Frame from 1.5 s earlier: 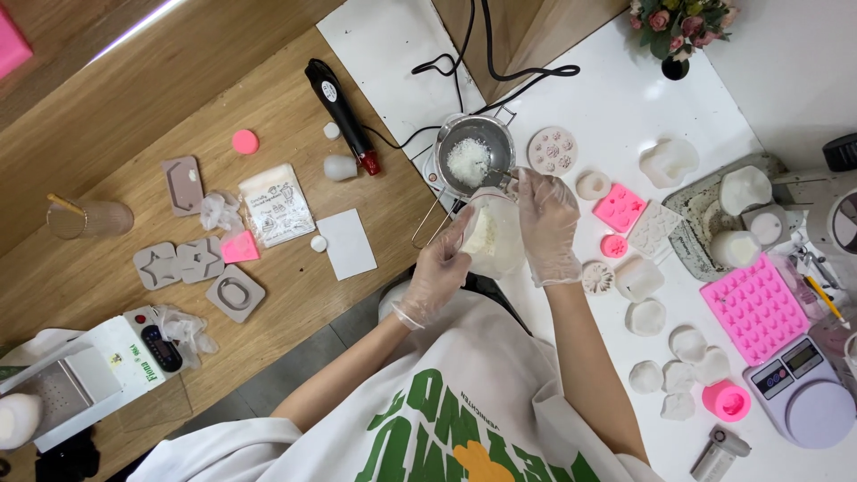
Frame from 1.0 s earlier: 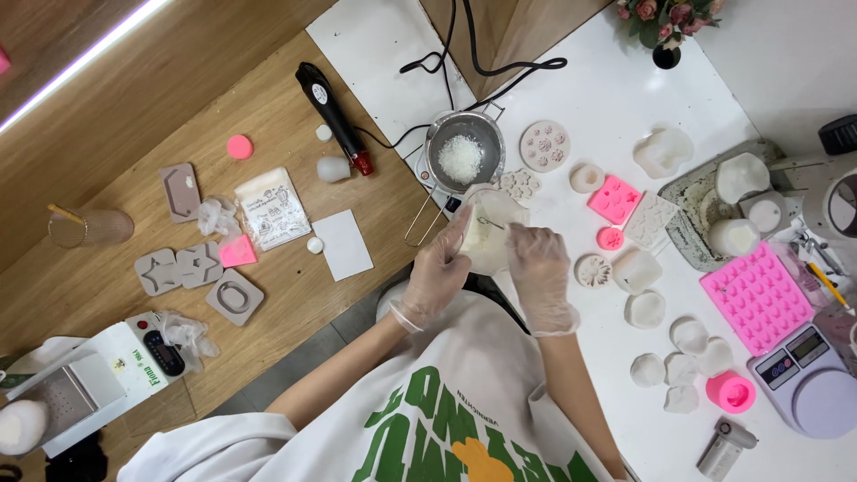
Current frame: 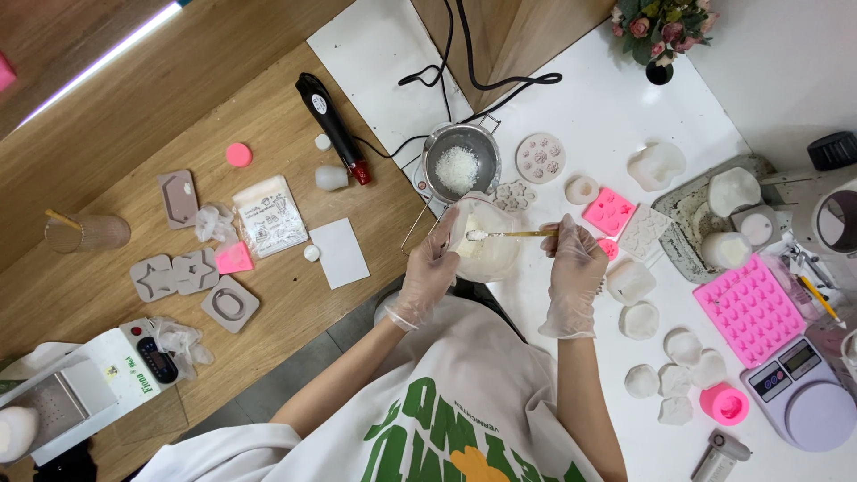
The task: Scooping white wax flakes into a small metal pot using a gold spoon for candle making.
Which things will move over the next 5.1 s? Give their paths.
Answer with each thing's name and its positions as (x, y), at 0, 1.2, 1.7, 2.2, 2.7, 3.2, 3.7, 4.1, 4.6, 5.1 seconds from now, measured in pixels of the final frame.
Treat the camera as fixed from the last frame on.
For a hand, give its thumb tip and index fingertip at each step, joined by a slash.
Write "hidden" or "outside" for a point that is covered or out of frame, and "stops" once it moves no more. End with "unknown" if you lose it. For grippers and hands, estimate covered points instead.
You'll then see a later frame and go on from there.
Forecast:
gold spoon: (516, 234) (517, 226) (494, 236) (506, 240) (528, 210) (500, 179) (503, 236) (494, 245) (507, 243) (532, 209)
left hand: (449, 265)/(456, 217) (449, 266)/(457, 211) (462, 277)/(469, 219) (455, 269)/(459, 214) (457, 261)/(462, 226) (452, 265)/(457, 215) (456, 271)/(459, 228) (467, 275)/(471, 218) (454, 274)/(459, 216) (448, 260)/(453, 208)
right hand: (570, 219)/(547, 229) (548, 215)/(539, 233) (508, 225)/(500, 233) (550, 219)/(531, 232) (587, 186)/(565, 203) (513, 178)/(512, 183) (523, 238)/(519, 243) (514, 232)/(505, 239) (552, 228)/(532, 239) (592, 192)/(569, 204)

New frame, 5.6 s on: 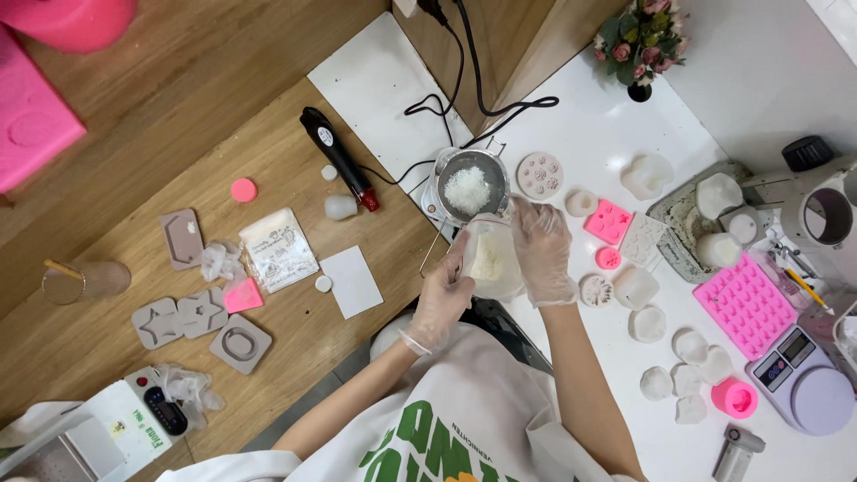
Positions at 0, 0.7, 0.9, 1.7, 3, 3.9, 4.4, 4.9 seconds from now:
gold spoon: (510, 197) (489, 269) (493, 259) (506, 248) (509, 257) (497, 255) (519, 239) (490, 177)
left hand: (463, 288)/(469, 236) (459, 302)/(469, 248) (464, 301)/(474, 251) (455, 286)/(452, 236) (453, 291)/(447, 240) stops
right hand: (517, 205)/(519, 201) (495, 267)/(499, 261) (504, 254)/(503, 251) (548, 221)/(532, 236) (534, 242)/(529, 258) (524, 231)/(512, 242) (566, 205)/(548, 221) (513, 173)/(506, 173)

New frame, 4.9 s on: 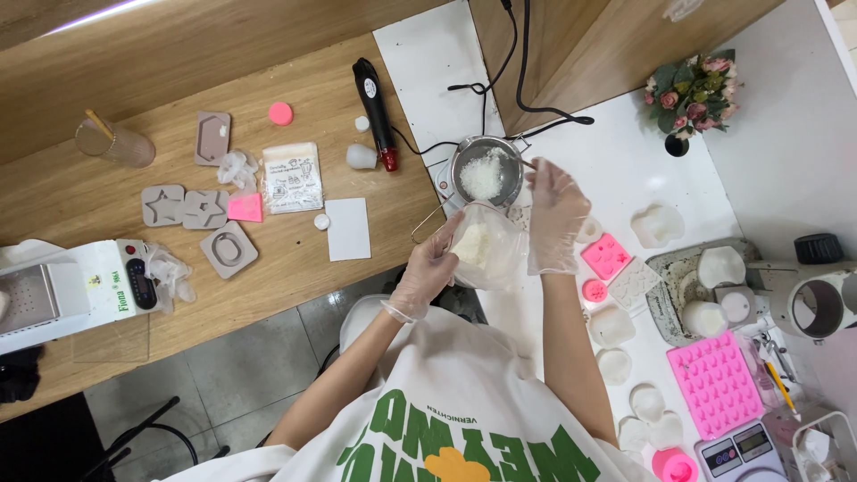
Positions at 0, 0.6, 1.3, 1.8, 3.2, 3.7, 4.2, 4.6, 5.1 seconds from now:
gold spoon: (521, 161) (506, 242) (499, 247) (515, 241) (500, 244) (493, 241) (514, 240) (547, 186) (523, 165)
right hand: (544, 162)/(537, 161) (523, 245)/(521, 248) (524, 232)/(511, 240) (565, 230)/(545, 239) (512, 244)/(512, 245) (515, 231)/(502, 236) (565, 228)/(545, 236) (606, 170)/(579, 181) (532, 173)/(528, 175)

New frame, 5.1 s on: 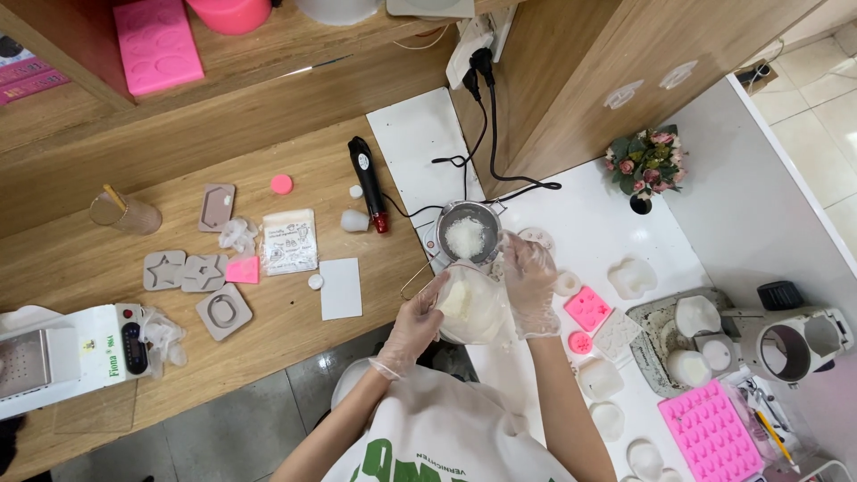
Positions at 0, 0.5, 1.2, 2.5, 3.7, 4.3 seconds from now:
gold spoon: (501, 233) (477, 299) (495, 296) (498, 295) (518, 284) (476, 249)
right hand: (509, 239)/(506, 241) (486, 295)/(489, 298) (534, 283)/(520, 290) (519, 289)/(515, 303) (564, 270)/(546, 278) (486, 251)/(488, 253)

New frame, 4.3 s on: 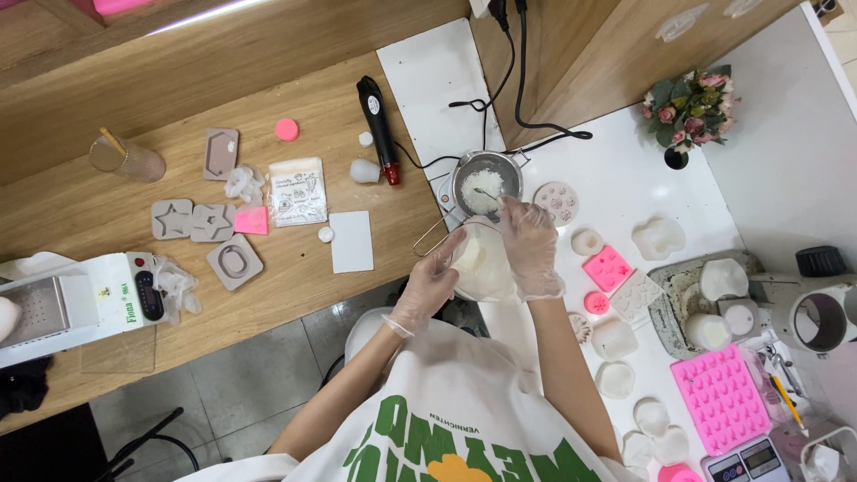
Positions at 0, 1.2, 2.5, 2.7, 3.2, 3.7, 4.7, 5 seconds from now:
gold spoon: (494, 197) (494, 251) (530, 228) (501, 254) (488, 254) (503, 255) (510, 180) (532, 231)
right hand: (505, 199)/(507, 202) (527, 236)/(515, 244) (542, 215)/(530, 227) (521, 247)/(517, 260) (505, 242)/(495, 250) (545, 237)/(529, 246) (516, 171)/(513, 174) (548, 226)/(538, 235)

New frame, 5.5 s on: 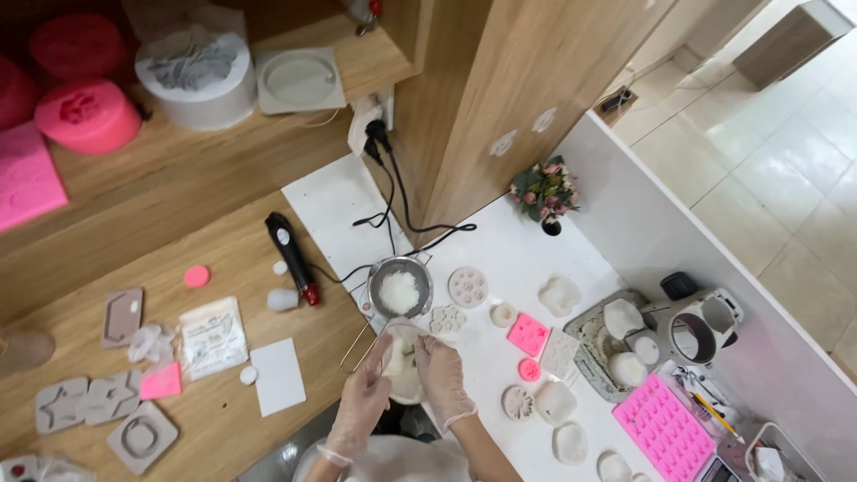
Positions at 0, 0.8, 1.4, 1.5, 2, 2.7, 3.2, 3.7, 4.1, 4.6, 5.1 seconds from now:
gold spoon: (414, 352) (418, 357) (436, 342) (435, 335) (430, 288) (416, 350) (420, 351) (430, 345) (448, 298) (433, 290) (437, 334)
right hand: (417, 347)/(417, 348) (440, 340)/(429, 350) (473, 323)/(459, 335) (477, 315)/(462, 327) (442, 279)/(439, 289) (422, 346)/(423, 345) (438, 330)/(428, 344) (466, 319)/(454, 333) (486, 277)/(472, 290) (445, 282)/(440, 289) (463, 321)/(449, 333)

